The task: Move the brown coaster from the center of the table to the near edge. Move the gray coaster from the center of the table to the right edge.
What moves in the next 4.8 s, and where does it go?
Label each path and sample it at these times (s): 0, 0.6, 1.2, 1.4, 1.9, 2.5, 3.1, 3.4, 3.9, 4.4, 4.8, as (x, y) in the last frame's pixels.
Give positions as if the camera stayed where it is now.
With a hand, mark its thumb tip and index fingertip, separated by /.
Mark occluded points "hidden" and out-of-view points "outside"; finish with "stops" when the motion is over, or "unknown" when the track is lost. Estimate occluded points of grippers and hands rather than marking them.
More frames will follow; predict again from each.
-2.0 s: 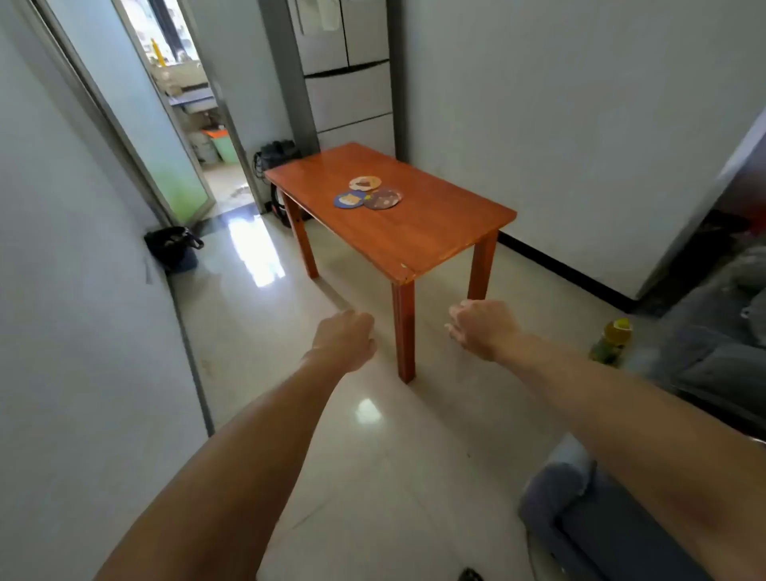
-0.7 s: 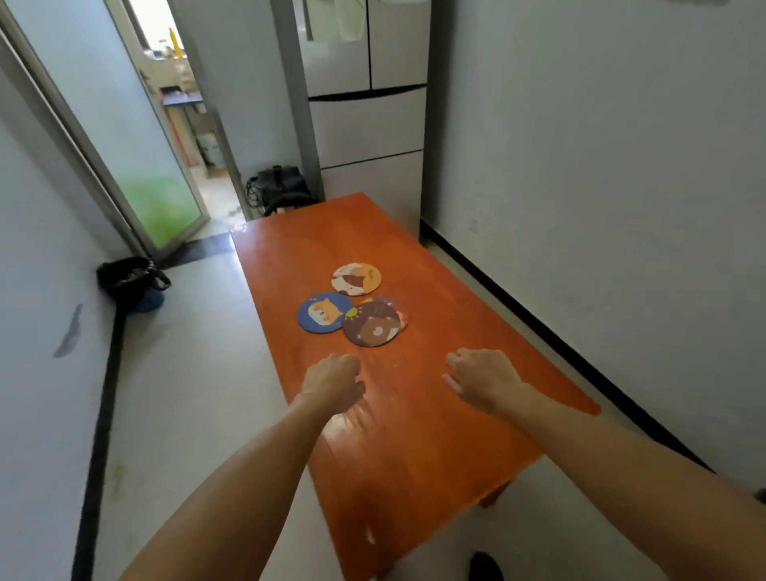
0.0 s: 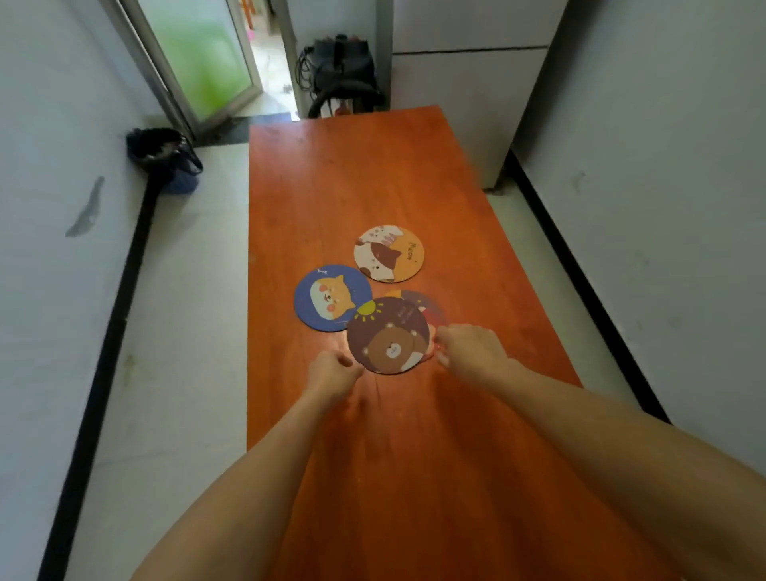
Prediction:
brown bear coaster with sun: (388, 335) (392, 329) (429, 399) (450, 480) (468, 554) (469, 562) (470, 543) stops
gray coaster with bear in red: (429, 310) (429, 310) (429, 310) (429, 310) (429, 310) (429, 310) (429, 310) (429, 310) (429, 310) (429, 310) (412, 321)
left hand: (359, 368)/(354, 378) (362, 342)/(360, 339) (379, 402)/(378, 395) (381, 472)/(374, 461) (427, 572)/(405, 527) outside/(404, 560) (523, 445)/(509, 444) (591, 383)/(581, 387) (545, 351)/(547, 361) (485, 335)/(478, 341) (484, 320)/(460, 345)
right hand: (439, 348)/(438, 342) (412, 320)/(421, 315) (460, 388)/(458, 388) (487, 467)/(486, 468) (506, 547)/(508, 549) (503, 554)/(534, 542) (626, 453)/(626, 435) (700, 378)/(692, 361) (625, 304)/(615, 292) (497, 271)/(485, 266) (421, 302)/(400, 289)

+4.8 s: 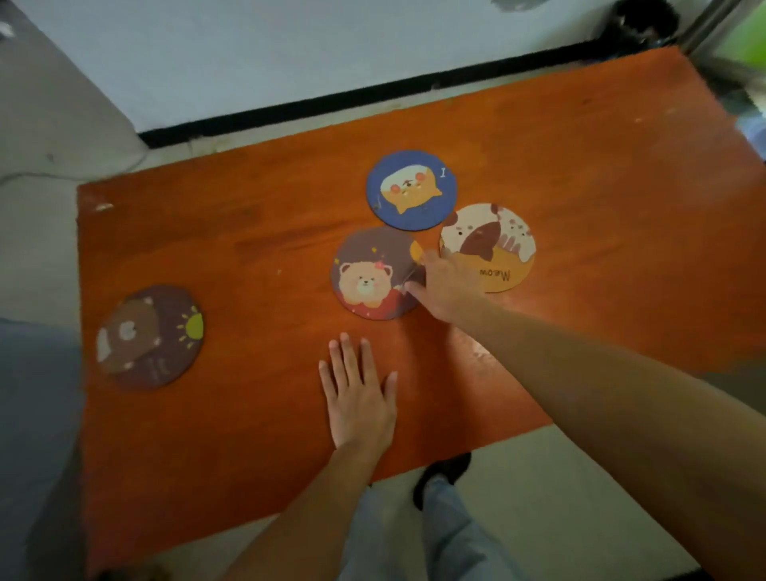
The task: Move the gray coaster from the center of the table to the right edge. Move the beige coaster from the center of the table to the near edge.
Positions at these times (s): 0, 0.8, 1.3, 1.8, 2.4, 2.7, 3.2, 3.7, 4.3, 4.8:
gray coaster with bear in red: (378, 273) (502, 365) (503, 360) (504, 363) (514, 355) stops
left hand: (392, 370)/(359, 340) (397, 371)/(358, 337) (404, 366)/(374, 336) (423, 364)/(393, 331) (505, 356)/(489, 355) (713, 311)/(683, 311) outside (762, 135)/(735, 142) (738, 188)/(728, 203) (701, 252)/(667, 265)
right hand: (405, 282)/(425, 258) (535, 366)/(557, 366) (541, 356)/(545, 345) (538, 357)/(539, 324) (642, 362)/(644, 348) outside outside outside (716, 124)/(695, 122) (613, 188)/(603, 180)

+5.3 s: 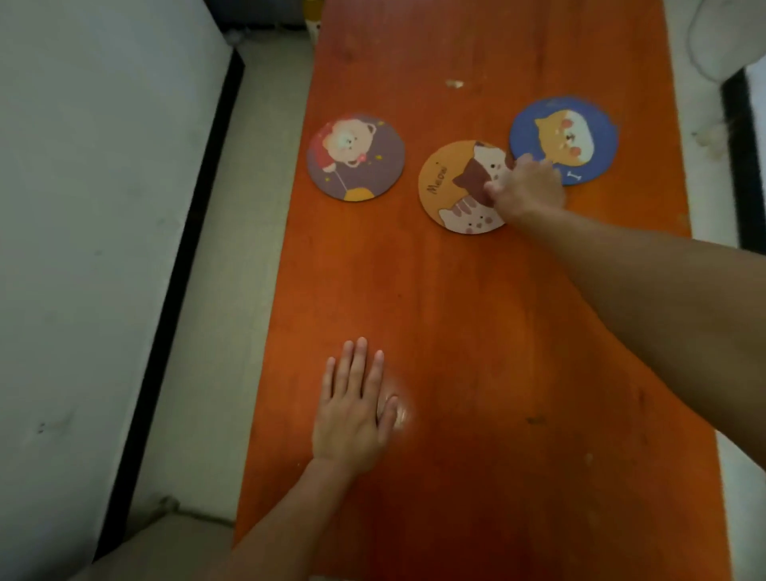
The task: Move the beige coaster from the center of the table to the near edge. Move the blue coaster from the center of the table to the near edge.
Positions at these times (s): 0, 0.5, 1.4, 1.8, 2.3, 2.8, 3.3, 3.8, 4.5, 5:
beige Meow cat coaster: (468, 187) (470, 232) (454, 486) (456, 500) (461, 490) stops
left hand: (392, 396)/(377, 351) (390, 397)/(374, 352) (388, 393)/(373, 351) (388, 399)/(372, 358) (434, 416)/(422, 411) outside/(765, 450) outside (754, 182)/(747, 194) (641, 170)/(624, 183) (604, 201)/(566, 219)
right hand: (489, 185)/(525, 168) (498, 246)/(500, 255) (488, 506)/(495, 518) (495, 520)/(504, 532) (565, 504)/(598, 519) outside outside outside (648, 70)/(637, 70) (562, 119)/(549, 95)

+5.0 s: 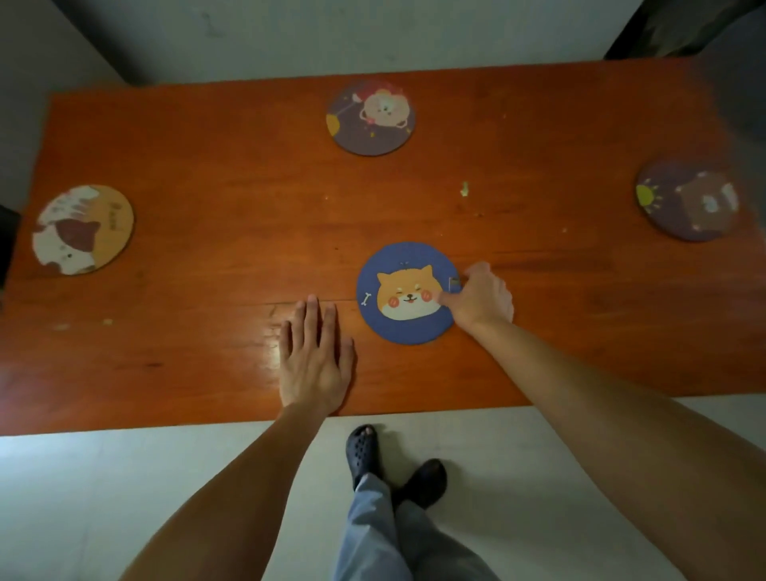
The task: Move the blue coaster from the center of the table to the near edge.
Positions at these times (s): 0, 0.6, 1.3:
blue dog coaster: (408, 292) (397, 349) (398, 349)
right hand: (435, 294)/(466, 282) (434, 352)/(443, 354) (431, 358)/(449, 324)

